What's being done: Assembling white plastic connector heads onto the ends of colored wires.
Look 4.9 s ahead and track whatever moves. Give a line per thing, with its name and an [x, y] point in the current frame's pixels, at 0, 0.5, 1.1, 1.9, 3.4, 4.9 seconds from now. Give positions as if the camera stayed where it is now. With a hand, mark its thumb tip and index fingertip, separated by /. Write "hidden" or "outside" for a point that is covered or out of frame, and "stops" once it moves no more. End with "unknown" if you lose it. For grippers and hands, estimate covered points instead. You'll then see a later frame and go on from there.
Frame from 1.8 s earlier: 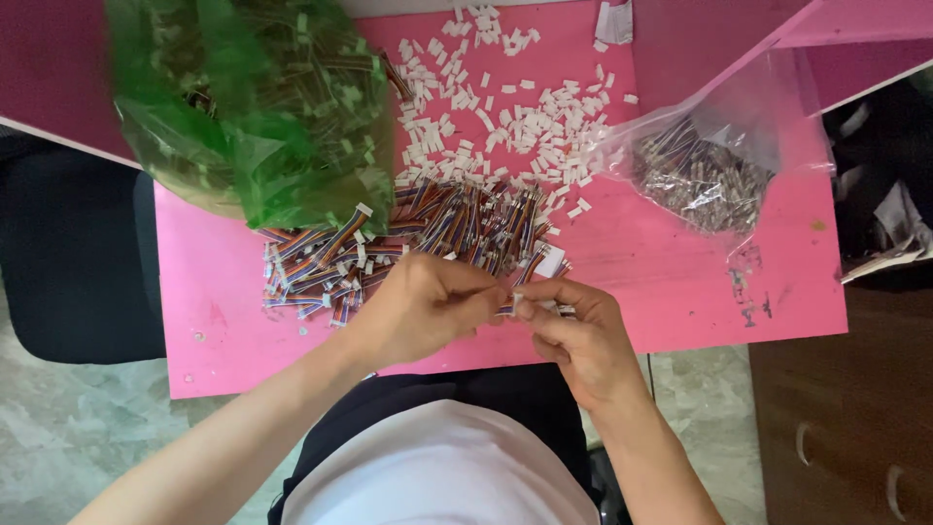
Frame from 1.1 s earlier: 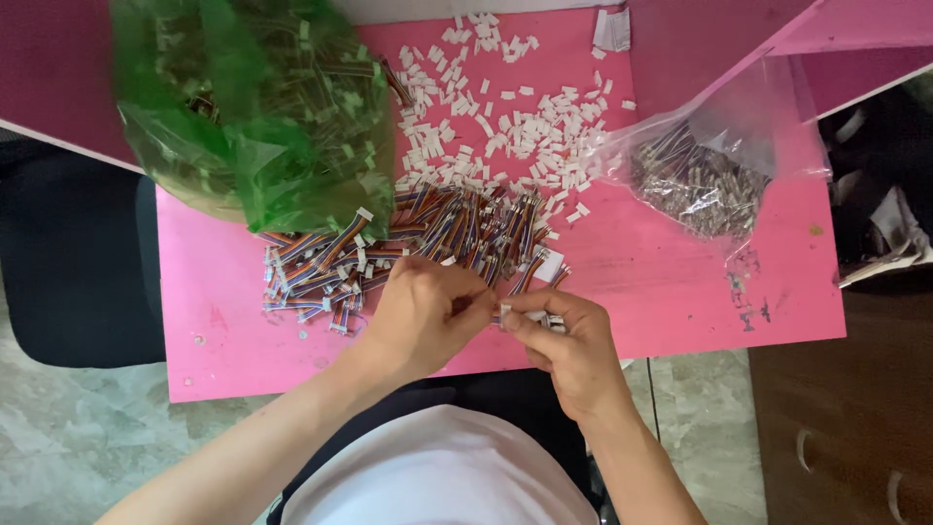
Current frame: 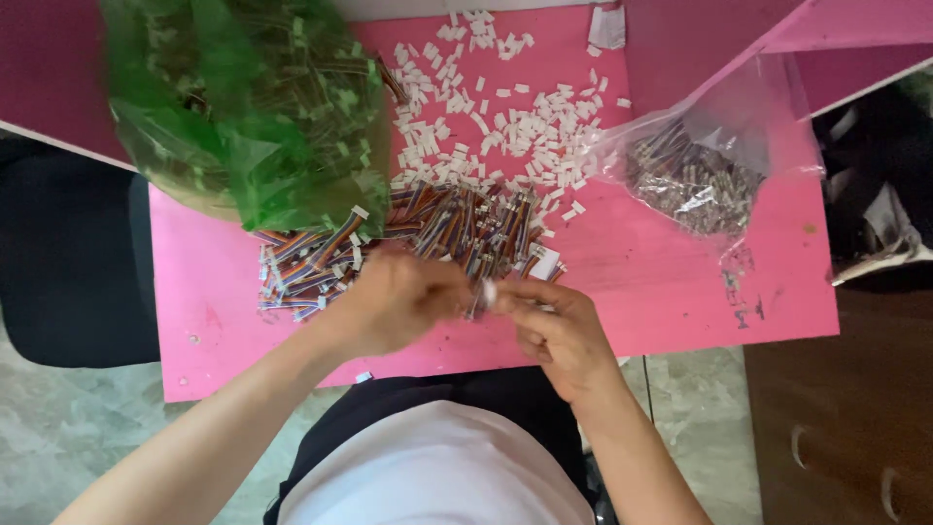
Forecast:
multicolored ribbon wire: [464, 295] [348, 253] stops
multicolored ribbon wire: hidden [482, 287] [492, 289] [487, 319] [465, 320] [476, 325]
white plastic connector: [488, 292] [369, 230] stops
left hand: [461, 299]/[457, 300] [449, 307]/[444, 301] [474, 310]/[467, 310] [514, 304]/[517, 319] [486, 323]/[495, 323] [494, 334]/[493, 344]
right hand: [512, 310]/[500, 292] [465, 319]/[484, 325] [479, 322]/[484, 326] [520, 278]/[505, 278] [519, 316]/[499, 316] [527, 326]/[515, 310]

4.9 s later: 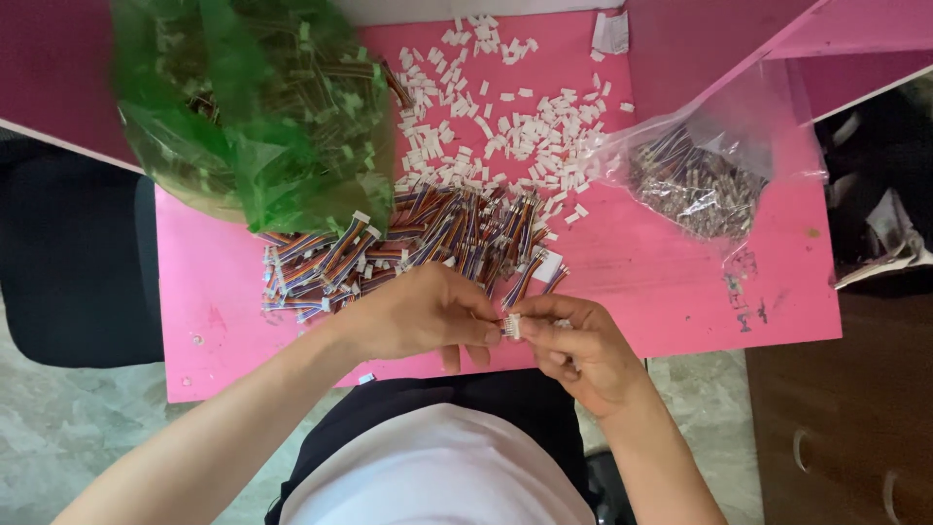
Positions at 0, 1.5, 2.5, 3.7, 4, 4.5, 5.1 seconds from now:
multicolored ribbon wire: [478, 328] [482, 320] [457, 315] hidden hidden hidden hidden
multicolored ribbon wire: hidden hidden hidden [475, 284] [484, 323] [481, 310] [480, 333]
white plastic connector: [513, 325] [508, 317] [477, 315] hidden hidden hidden hidden
white plastic connector: hidden hidden hidden hidden hidden [514, 277] [529, 303]
handful of white connectors: [561, 325] [551, 329] [527, 325] hidden hidden [562, 316] [554, 346]
left hand: [497, 337]/[495, 347] [493, 326]/[488, 336] [458, 319]/[462, 318] [476, 253]/[494, 256] [513, 294]/[522, 304] [498, 289]/[510, 301] [506, 317]/[520, 327]
right hand: [529, 330]/[517, 313] [512, 322]/[509, 313] [489, 323]/[483, 311] [477, 323]/[475, 335] [520, 278]/[504, 278] [560, 287]/[536, 277] [531, 316]/[513, 289]

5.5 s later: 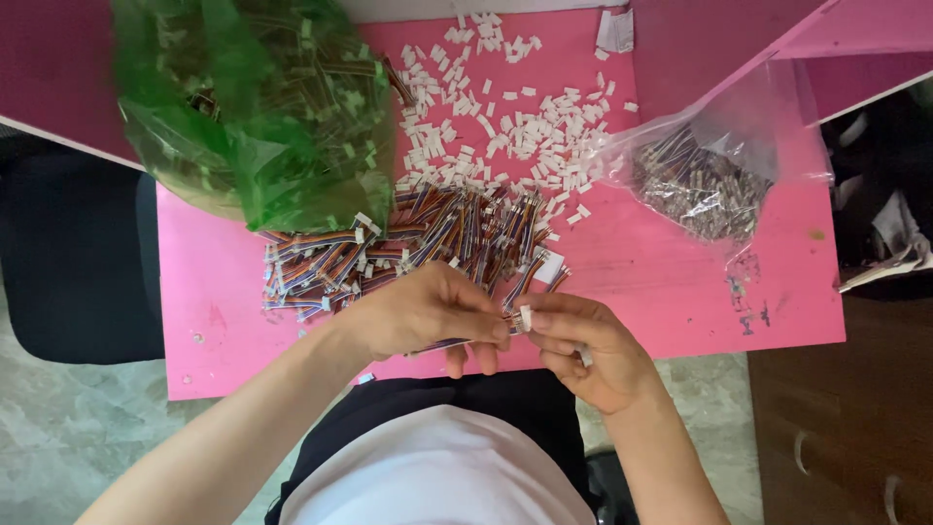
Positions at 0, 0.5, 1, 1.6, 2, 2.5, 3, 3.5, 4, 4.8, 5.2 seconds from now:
multicolored ribbon wire: [459, 338] [467, 333] [459, 341] [457, 335] [453, 338] [475, 316] [478, 303] [475, 309] stops
white plastic connector: [525, 316] [520, 318] [522, 331] [518, 320] [511, 324] [511, 315] [512, 299] [508, 309] [502, 306] [501, 303] [503, 312]
handful of white connectors: [583, 354] [581, 356] [585, 357] [579, 355] [563, 323] [565, 318] [563, 313] [559, 316] [548, 321] stops
left hand: [499, 330]/[501, 346] [501, 332]/[494, 350] [494, 334]/[499, 353] [493, 329]/[494, 346] [492, 332]/[491, 346] [491, 323]/[486, 332] [481, 316]/[484, 321] [484, 315]/[484, 331] [481, 314]/[472, 314] stops
right hand: [547, 323]/[524, 310] [541, 319]/[523, 306] [544, 333]/[525, 316] [535, 324]/[521, 307] [526, 331]/[515, 314] [520, 323]/[514, 307] [514, 308]/[512, 296] [517, 316]/[513, 301] [503, 317]/[498, 299] [506, 316]/[500, 301] [509, 321]/[502, 301]

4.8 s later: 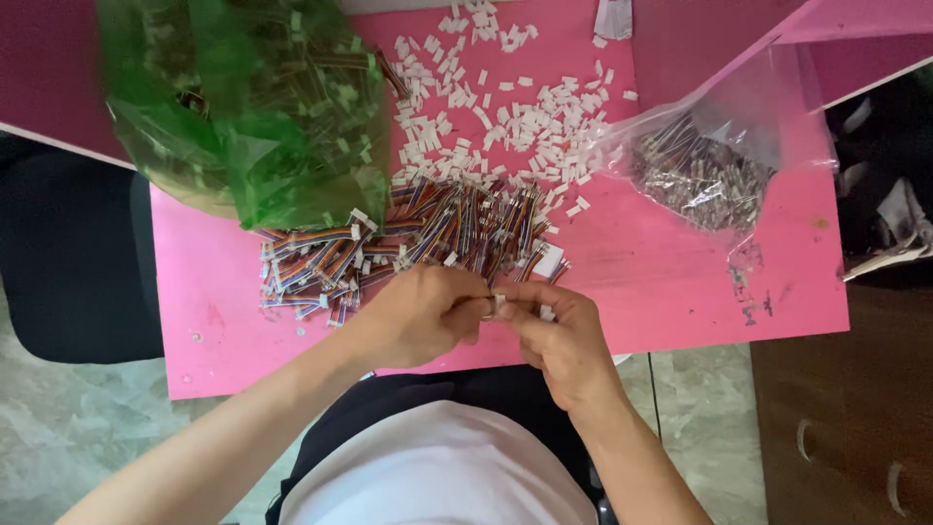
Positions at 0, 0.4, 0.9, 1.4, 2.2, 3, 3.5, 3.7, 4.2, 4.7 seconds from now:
multicolored ribbon wire: [469, 300] [472, 306] [470, 302] [467, 298] [482, 295] [383, 234] [382, 219] stops
multicolored ribbon wire: hidden hidden hidden hidden hidden [472, 278] [488, 278] [481, 291] [492, 320] [486, 333]
white plastic connector: [500, 299] [502, 309] [499, 300] [498, 298] [507, 294] [451, 250] [415, 222] stops
left hand: [478, 311]/[475, 315] [477, 307]/[474, 314] [477, 309]/[470, 313] [476, 307]/[467, 310] [482, 300]/[480, 281] [414, 266]/[410, 241] [491, 288]/[496, 300] [483, 261]/[502, 266] [513, 314]/[524, 319] [513, 317]/[524, 328]
right hand: [505, 311]/[499, 297] [509, 317]/[501, 296] [501, 311]/[497, 298] [505, 311]/[500, 291] [517, 303]/[507, 282] [465, 298]/[479, 304] [483, 321]/[476, 318] [505, 321]/[492, 317] [541, 279]/[530, 287] [525, 279]/[505, 285]

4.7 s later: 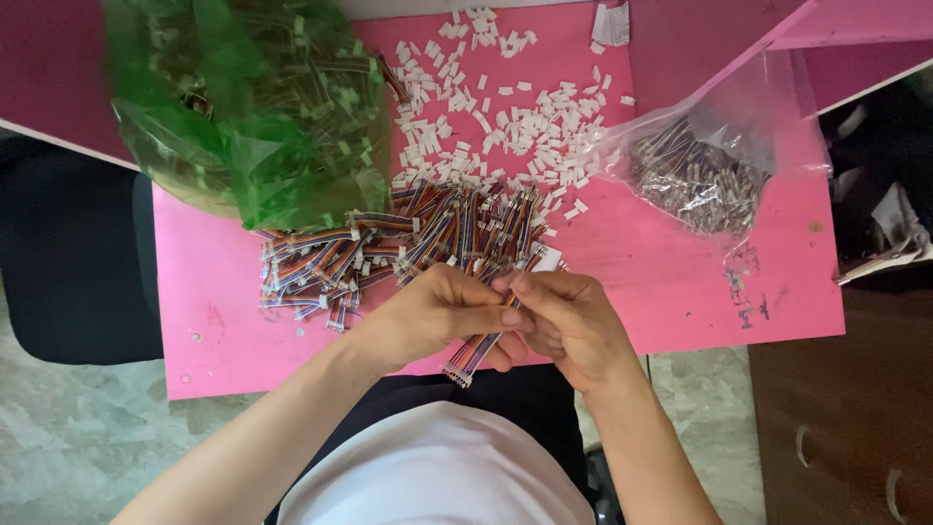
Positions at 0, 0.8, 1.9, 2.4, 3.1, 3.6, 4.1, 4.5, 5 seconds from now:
multicolored ribbon wire: [485, 335] [473, 317] [454, 337] [454, 338] [449, 338] [474, 308] [477, 304] [476, 309] [346, 247]
white plastic connector: hidden [509, 275] [515, 318] [515, 321] [511, 321] [509, 310] [512, 303] [505, 311] [368, 238]
handful of white connectors: hidden hidden [570, 352] [576, 356] [565, 326] [558, 320] [557, 316] [548, 324] hidden
left hand: [512, 319]/[523, 329] [500, 294]/[517, 296] [491, 333]/[491, 347] [493, 334]/[487, 352] [492, 333]/[494, 347] [495, 320]/[484, 337] [490, 318]/[484, 328] [479, 323]/[475, 320] [351, 252]/[357, 252]
right hand: [523, 281]/[503, 287] [539, 276]/[531, 298] [536, 319]/[512, 303] [535, 325]/[514, 309] [527, 326]/[511, 308] [512, 320]/[508, 309] [513, 314]/[511, 300] [508, 322]/[504, 309] [512, 308]/[509, 321]

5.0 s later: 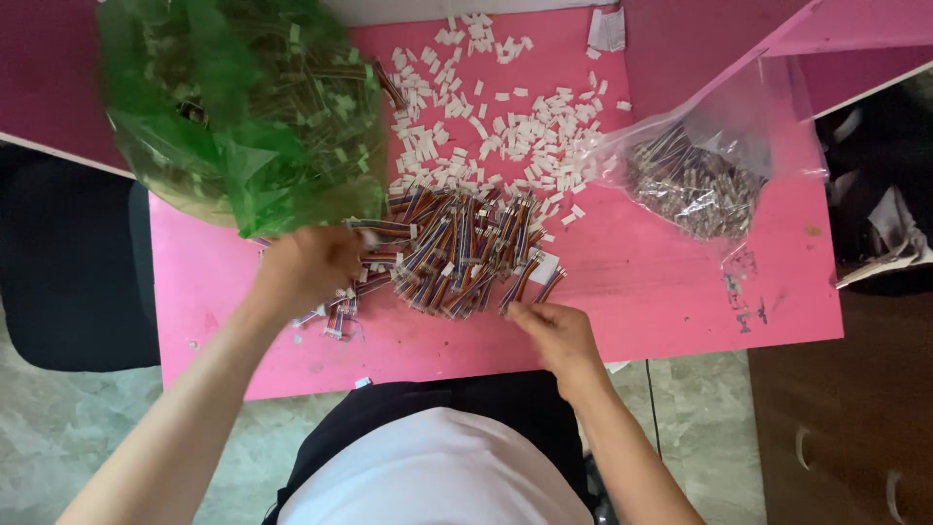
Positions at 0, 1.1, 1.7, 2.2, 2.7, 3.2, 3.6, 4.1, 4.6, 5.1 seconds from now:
multicolored ribbon wire: hidden [491, 264] [481, 293] [487, 337] [481, 332] [474, 339] [469, 334] stops
white plastic connector: hidden hidden hidden hidden hidden [512, 317] [501, 299] [515, 320] [511, 312] [514, 324]
handful of white connectors: hidden hidden [529, 333] [529, 329] [529, 325] [529, 321] [533, 328] [539, 338] [545, 348] [552, 352]
left hand: [352, 253]/[358, 253] [494, 294]/[512, 286] [476, 249]/[501, 257] [506, 314]/[522, 322] [511, 304]/[520, 317] [497, 323]/[509, 335] [487, 309]/[503, 321] [493, 325]/[503, 337] [494, 321]/[508, 333] [491, 335]/[488, 353]
right hand: [512, 309]/[510, 322] [496, 314]/[487, 316] [487, 333]/[484, 334] [519, 290]/[505, 286] [528, 278]/[514, 281] [543, 291]/[515, 282] [523, 307]/[503, 290] [531, 317]/[513, 308] [532, 320]/[513, 318] [534, 327]/[516, 315]

